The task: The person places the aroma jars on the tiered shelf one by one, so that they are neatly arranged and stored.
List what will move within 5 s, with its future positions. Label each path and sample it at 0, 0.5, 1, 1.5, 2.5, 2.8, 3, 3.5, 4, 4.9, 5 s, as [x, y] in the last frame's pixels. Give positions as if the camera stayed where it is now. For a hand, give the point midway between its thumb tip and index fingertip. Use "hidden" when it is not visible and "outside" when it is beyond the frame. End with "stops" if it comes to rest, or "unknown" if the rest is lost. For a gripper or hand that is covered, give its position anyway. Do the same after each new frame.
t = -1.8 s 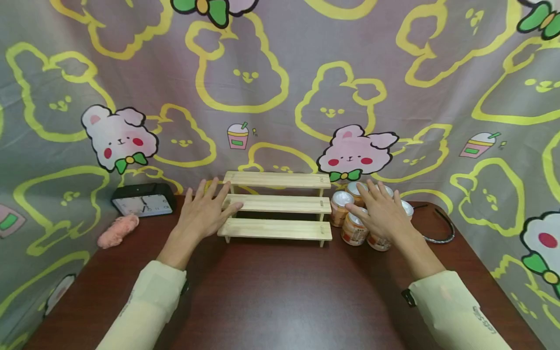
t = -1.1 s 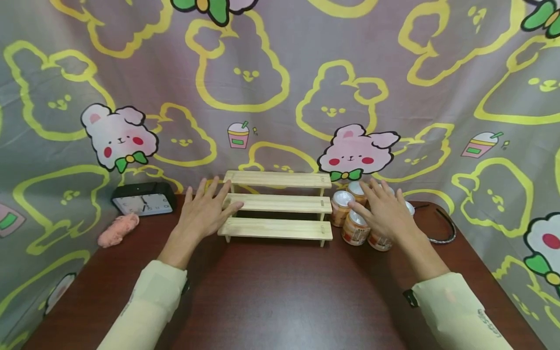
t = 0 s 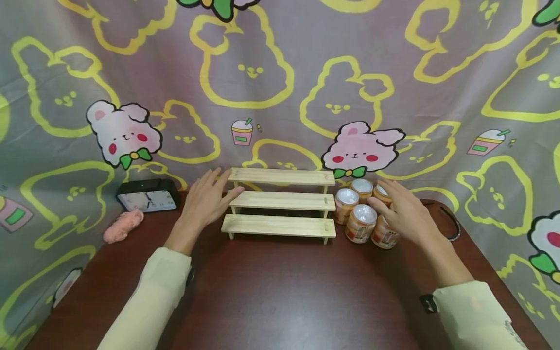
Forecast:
orange aroma jar with silver lid: [385, 234] [385, 234] [385, 234] [385, 234] [384, 226] [384, 227] [385, 226] [392, 222] [393, 215] [379, 213] [378, 212]
right hand: [372, 190] [383, 201] [389, 212] [393, 219] [389, 219] [390, 219] [393, 218] [397, 213] [400, 206] [388, 202] [385, 201]

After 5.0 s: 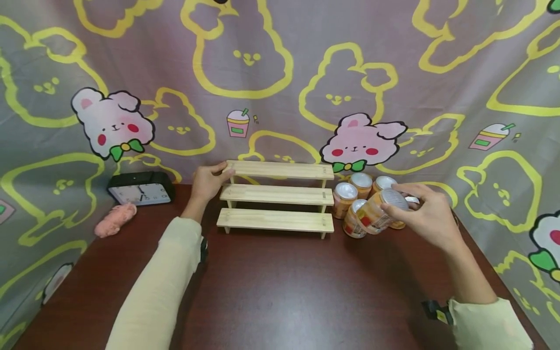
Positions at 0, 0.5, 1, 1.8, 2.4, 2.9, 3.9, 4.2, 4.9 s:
orange aroma jar with silver lid: [381, 211] [368, 202] [355, 196] [339, 192] [327, 183] [313, 171] [288, 154] [279, 153] [261, 154]
right hand: [386, 197] [372, 190] [361, 184] [343, 179] [331, 170] [315, 156] [287, 139] [278, 139] [259, 140]

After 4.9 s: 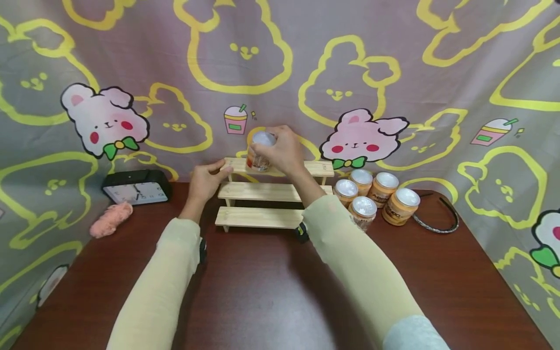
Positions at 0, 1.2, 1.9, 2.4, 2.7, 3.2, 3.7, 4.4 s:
orange aroma jar with silver lid: [260, 152] [248, 149] stops
right hand: [257, 138] [242, 135] [247, 132] [259, 136] [269, 135] [288, 133] [310, 137] [340, 149]

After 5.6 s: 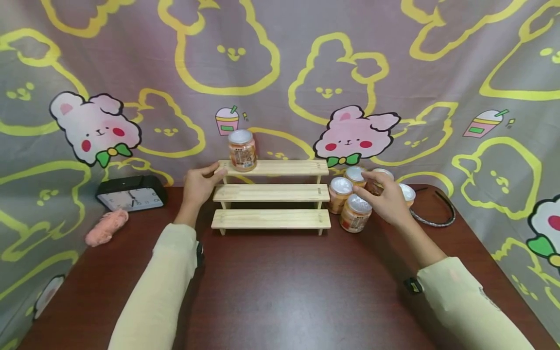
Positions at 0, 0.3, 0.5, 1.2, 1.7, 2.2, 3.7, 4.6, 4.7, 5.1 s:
orange aroma jar with silver lid: [355, 213] [355, 213] [355, 213] [354, 212] [353, 212] [354, 214] [335, 193] [328, 177] [327, 175] [323, 166]
right hand: [358, 182] [359, 190] [360, 194] [358, 203] [356, 203] [357, 203] [353, 182] [342, 161] [341, 159] [336, 152]

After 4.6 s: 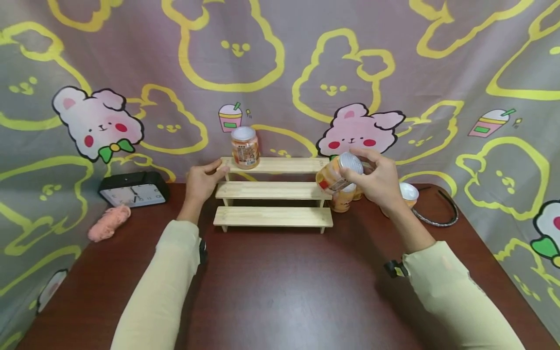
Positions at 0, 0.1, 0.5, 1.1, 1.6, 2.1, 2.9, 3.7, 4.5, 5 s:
orange aroma jar with silver lid: [338, 173] [337, 170] [333, 162] [325, 159] [317, 150] [312, 145] [304, 149] stops
right hand: [345, 159] [344, 157] [339, 150] [330, 143] [320, 134] [313, 130] [303, 132] [301, 129] [306, 131] [319, 135]

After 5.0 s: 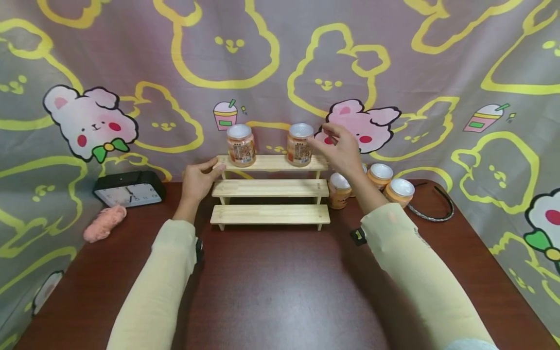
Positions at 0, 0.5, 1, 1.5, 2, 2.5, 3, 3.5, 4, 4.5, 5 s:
right hand: [315, 133] [328, 144] [339, 158] [343, 174] [340, 180] [336, 180] [336, 181] [337, 182] [342, 176] stops

